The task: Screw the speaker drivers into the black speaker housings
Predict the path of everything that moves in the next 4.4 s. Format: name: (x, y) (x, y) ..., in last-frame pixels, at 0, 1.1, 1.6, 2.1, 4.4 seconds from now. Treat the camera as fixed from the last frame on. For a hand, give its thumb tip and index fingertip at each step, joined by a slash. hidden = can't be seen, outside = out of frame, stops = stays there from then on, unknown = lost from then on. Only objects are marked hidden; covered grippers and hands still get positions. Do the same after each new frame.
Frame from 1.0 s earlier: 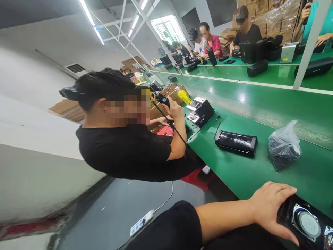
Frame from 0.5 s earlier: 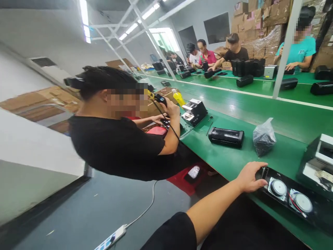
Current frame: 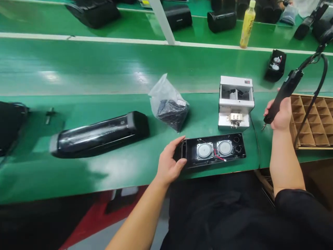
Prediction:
black electric screwdriver: (282, 97) (280, 95) (281, 102) hidden (277, 106)
open black speaker housing with two drivers: (214, 149) (220, 150) (223, 147) (222, 152) (210, 149)
right hand: (287, 96)/(275, 93) (294, 88)/(278, 88) (300, 84)/(282, 78) unknown

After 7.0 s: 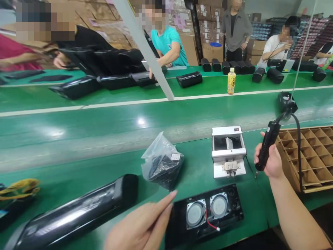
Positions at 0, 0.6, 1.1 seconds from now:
left hand: (175, 200)/(185, 186) (218, 139)/(216, 146) (150, 225)/(158, 225)

